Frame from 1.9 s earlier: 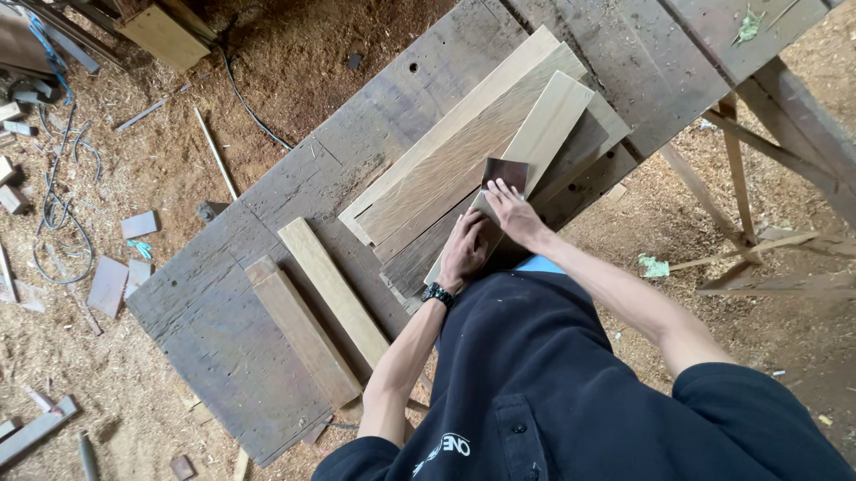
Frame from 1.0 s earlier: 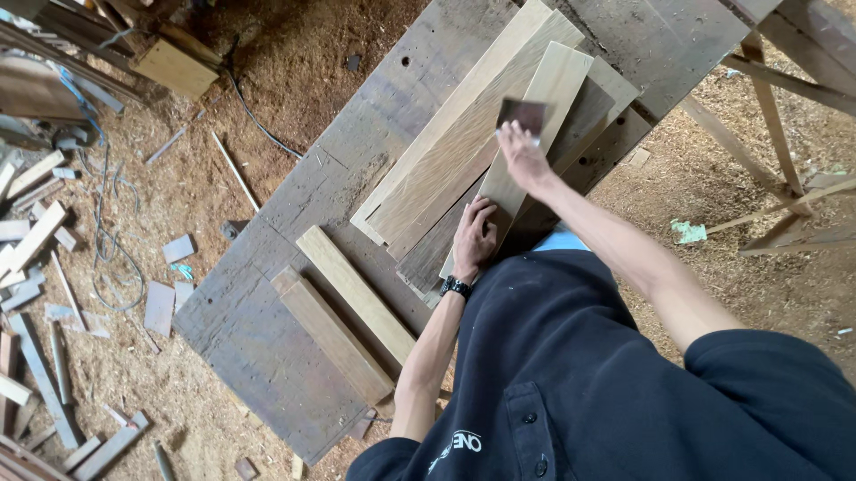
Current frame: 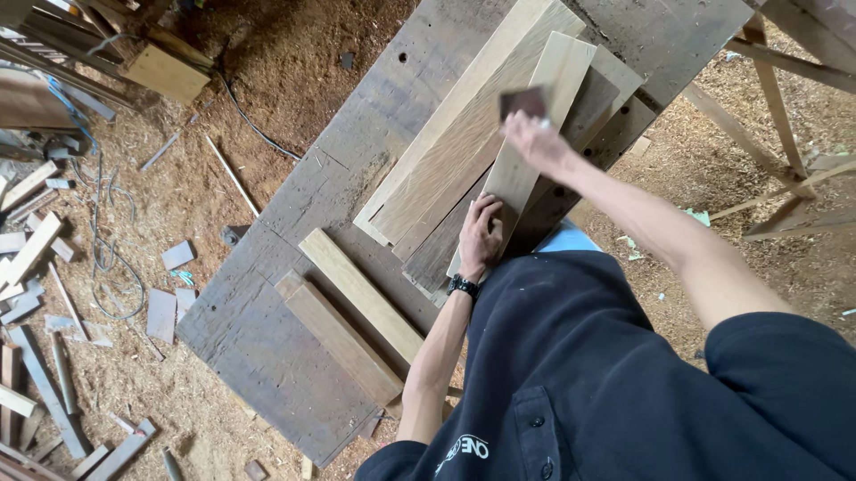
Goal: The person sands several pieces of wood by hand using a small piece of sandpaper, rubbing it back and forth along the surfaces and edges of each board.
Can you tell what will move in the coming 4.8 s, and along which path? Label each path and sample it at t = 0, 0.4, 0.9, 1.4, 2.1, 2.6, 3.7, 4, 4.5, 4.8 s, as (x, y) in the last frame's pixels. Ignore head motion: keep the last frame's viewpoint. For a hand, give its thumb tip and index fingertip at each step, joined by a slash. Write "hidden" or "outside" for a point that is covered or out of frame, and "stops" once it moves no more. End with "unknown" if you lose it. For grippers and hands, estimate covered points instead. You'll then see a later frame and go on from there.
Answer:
small dark brown sandpaper: (523, 104) (509, 147) (495, 153) (496, 147) (507, 135) (502, 140) (516, 152) (531, 112) (553, 51) (550, 110)
smooth pale wooden board: (523, 156) (523, 153) (527, 154) (526, 151) (530, 154) (524, 153) (532, 155) (533, 150) (531, 140) (531, 141)
right hand: (521, 133)/(517, 120) (511, 177)/(496, 166) (497, 177)/(485, 167) (497, 166)/(490, 160) (519, 161)/(507, 151) (510, 169)/(496, 157) (512, 175)/(507, 166) (523, 139)/(512, 117) (535, 67)/(540, 41) (531, 129)/(538, 103)

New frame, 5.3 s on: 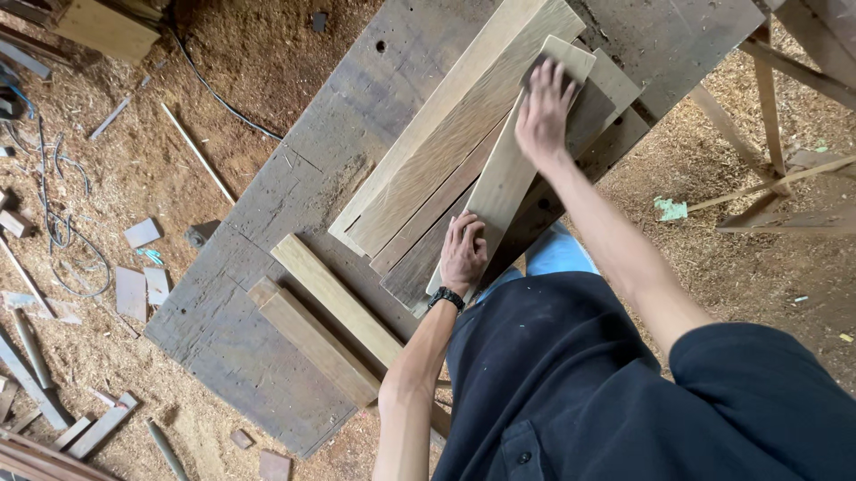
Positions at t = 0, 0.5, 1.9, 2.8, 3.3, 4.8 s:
small dark brown sandpaper: (550, 77) (561, 62) (582, 70) (571, 81) (598, 38) (568, 44)
smooth pale wooden board: (512, 168) (513, 175) (524, 172) (540, 158) (547, 148) (539, 136)
left hand: (476, 237)/(480, 223) (478, 241)/(482, 228) (489, 239)/(491, 227) (511, 225)/(515, 212) (519, 202)/(524, 194) (520, 244)/(482, 213)
right hand: (525, 94)/(542, 63) (535, 86)/(547, 55) (563, 95)/(563, 67) (560, 116)/(549, 89) (593, 66)/(579, 46) (560, 69)/(553, 45)

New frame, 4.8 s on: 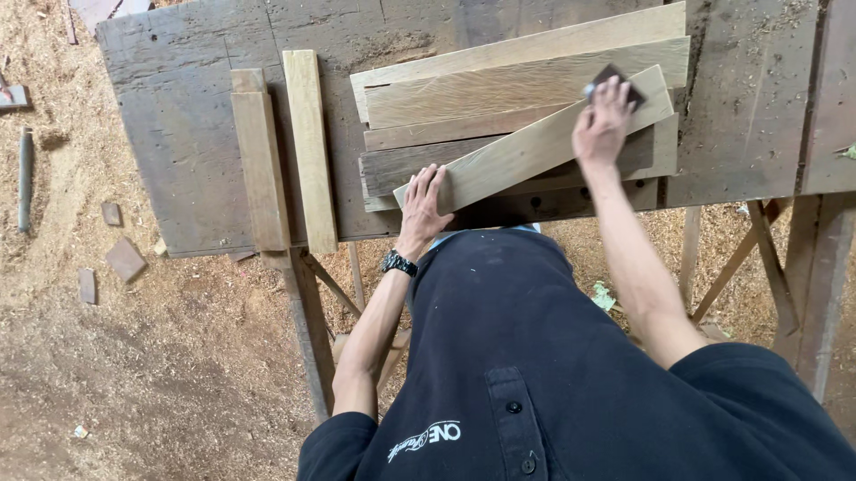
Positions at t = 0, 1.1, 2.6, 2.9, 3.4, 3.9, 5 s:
small dark brown sandpaper: (614, 90) (577, 125) (659, 102) (582, 126) (695, 108) (578, 153) (610, 122)
smooth pale wooden board: (535, 142) (522, 156) (534, 163) (543, 158) stops
left hand: (451, 217)/(442, 166) (438, 215)/(433, 160) (444, 222)/(438, 158) (455, 218)/(452, 153) (461, 220)/(455, 153) (461, 217)/(453, 152) (458, 221)/(440, 161)
right hand: (593, 104)/(604, 80) (549, 145)/(551, 129) (644, 108)/(646, 110) (574, 156)/(568, 139) (676, 128)/(670, 113) (575, 177)/(565, 155) (586, 140)/(586, 123)

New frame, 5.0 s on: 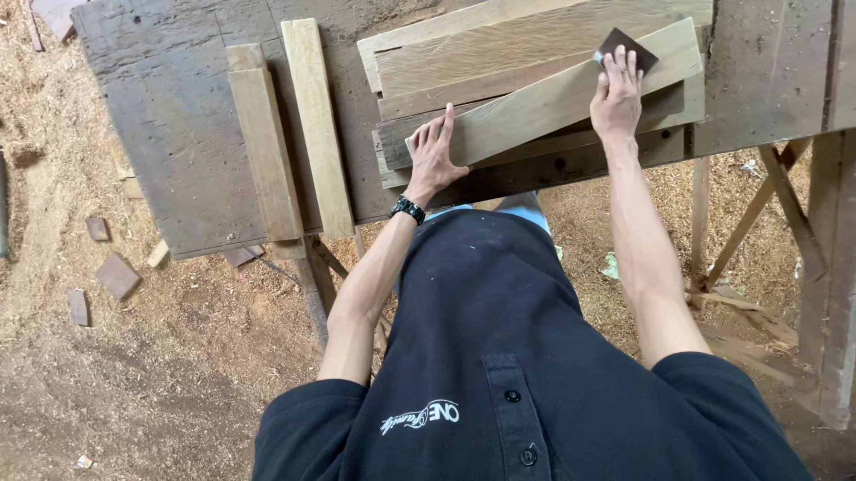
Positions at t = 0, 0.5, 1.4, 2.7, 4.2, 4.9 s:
small dark brown sandpaper: (626, 55) (483, 96) (485, 91) (545, 69) (559, 97) (552, 95)
smooth pale wooden board: (555, 102) (526, 99) (526, 99) (526, 99) (523, 111) (528, 109)
left hand: (468, 174)/(449, 106) (398, 176)/(358, 138) (305, 199)/(274, 182) (354, 153)/(348, 126) (448, 116)/(447, 79) (479, 113)/(485, 77)
right hand: (600, 76)/(599, 58) (489, 121)/(472, 113) (482, 127)/(471, 99) (516, 99)/(520, 110) (539, 123)/(539, 107) (546, 112)/(545, 99)

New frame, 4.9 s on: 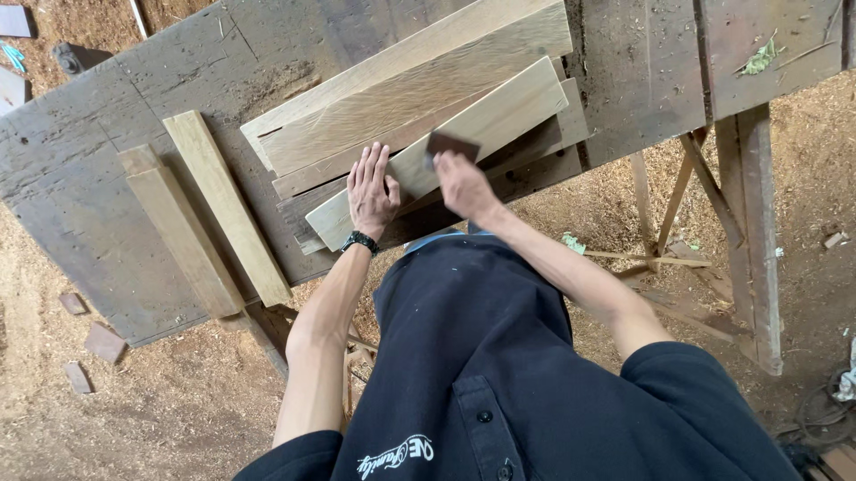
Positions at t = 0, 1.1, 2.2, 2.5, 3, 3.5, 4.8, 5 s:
small dark brown sandpaper: (452, 148) (493, 116) (522, 84) (479, 119) (475, 125) (489, 116) (463, 169) (526, 130)
smooth pale wooden board: (439, 155) (446, 156) (400, 168) (400, 180) (403, 184) (404, 179) (430, 187) (436, 191)
left hand: (387, 181)/(383, 148) (393, 186)/(390, 153) (372, 188)/(362, 161) (373, 196)/(363, 168) (376, 198)/(366, 170) (385, 201)/(368, 168) (416, 228)/(398, 176) (420, 228)/(403, 178)
right hand: (451, 166)/(448, 153) (484, 142)/(482, 121) (493, 94)/(503, 85) (459, 129)/(467, 116) (449, 132)/(456, 120) (463, 130)/(468, 121) (453, 188)/(453, 172) (511, 148)/(510, 136)

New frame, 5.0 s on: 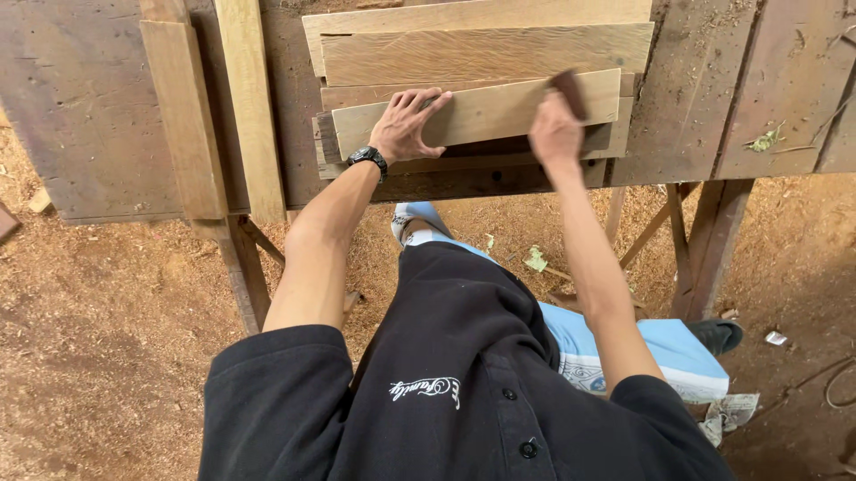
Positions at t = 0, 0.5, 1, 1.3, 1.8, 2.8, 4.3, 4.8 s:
small dark brown sandpaper: (568, 94) (507, 117) (544, 116) (585, 111) (495, 124) (643, 101) (555, 102) (571, 86)
right hand: (549, 105)/(550, 96) (499, 132)/(499, 122) (518, 129)/(523, 118) (567, 126)/(568, 115) (484, 140)/(482, 130) (625, 92)/(622, 95) (531, 101)/(529, 105) (546, 86)/(543, 92)

